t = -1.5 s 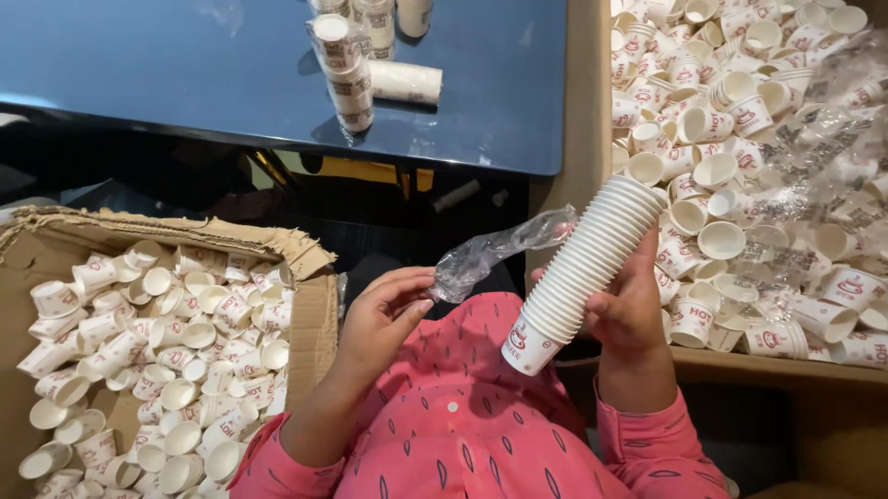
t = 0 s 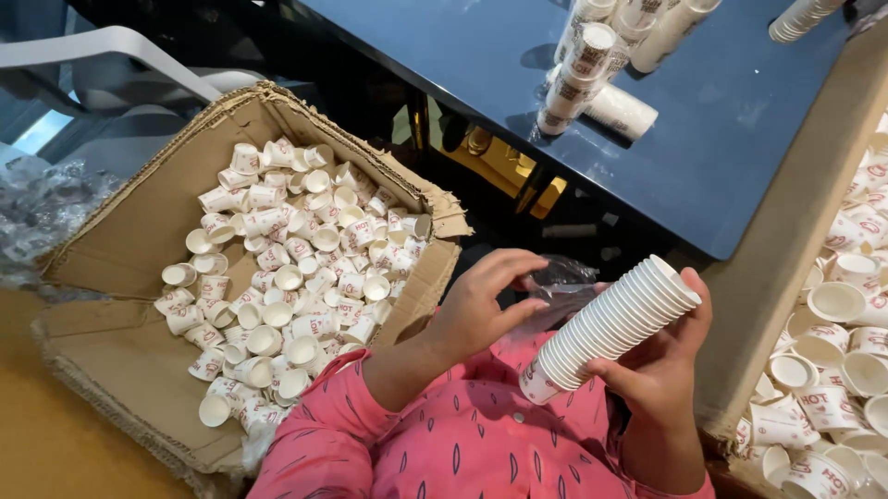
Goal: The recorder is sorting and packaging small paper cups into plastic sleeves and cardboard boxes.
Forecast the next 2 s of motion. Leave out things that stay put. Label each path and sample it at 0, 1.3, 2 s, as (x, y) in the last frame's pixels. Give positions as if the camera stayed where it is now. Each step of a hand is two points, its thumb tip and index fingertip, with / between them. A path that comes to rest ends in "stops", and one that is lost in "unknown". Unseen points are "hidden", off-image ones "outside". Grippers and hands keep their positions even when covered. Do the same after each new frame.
stack of white paper cups: (610, 328) (702, 288) (650, 331)
clear plastic sleeve: (558, 288) (566, 325) (547, 265)
left hand: (542, 309)/(545, 265) (548, 336)/(555, 305) (563, 330)/(573, 274)
right hand: (590, 367)/(682, 274) (677, 307)/(799, 292) (587, 333)/(749, 348)

